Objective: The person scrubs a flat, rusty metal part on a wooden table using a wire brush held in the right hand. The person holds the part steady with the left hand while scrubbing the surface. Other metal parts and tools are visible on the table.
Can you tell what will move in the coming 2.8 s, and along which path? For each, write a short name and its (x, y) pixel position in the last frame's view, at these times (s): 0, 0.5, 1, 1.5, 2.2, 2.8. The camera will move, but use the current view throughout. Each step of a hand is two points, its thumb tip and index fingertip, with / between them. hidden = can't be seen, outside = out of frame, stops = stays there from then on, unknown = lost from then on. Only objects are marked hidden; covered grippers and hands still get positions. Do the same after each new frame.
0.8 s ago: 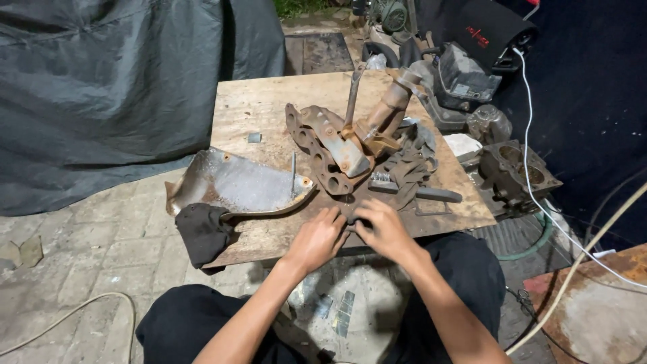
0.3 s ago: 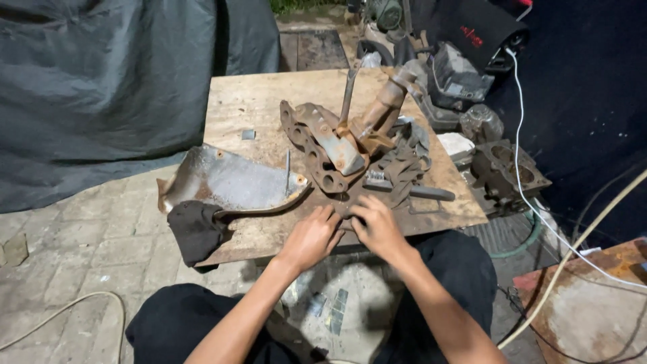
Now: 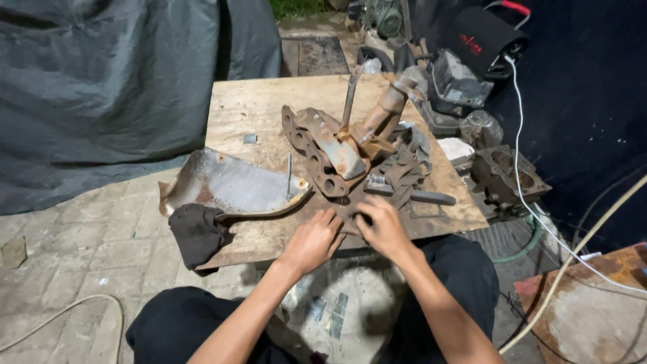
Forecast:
left hand: (339, 235)/(334, 227) (339, 236)/(334, 227) (339, 236)/(334, 225) (338, 228)/(333, 219) (339, 224)/(336, 216) (339, 228)/(340, 214)
right hand: (359, 218)/(356, 209) (354, 223)/(350, 215) (359, 222)/(355, 213) (356, 213)/(353, 204) (362, 209)/(361, 201) (367, 211)/(366, 199)

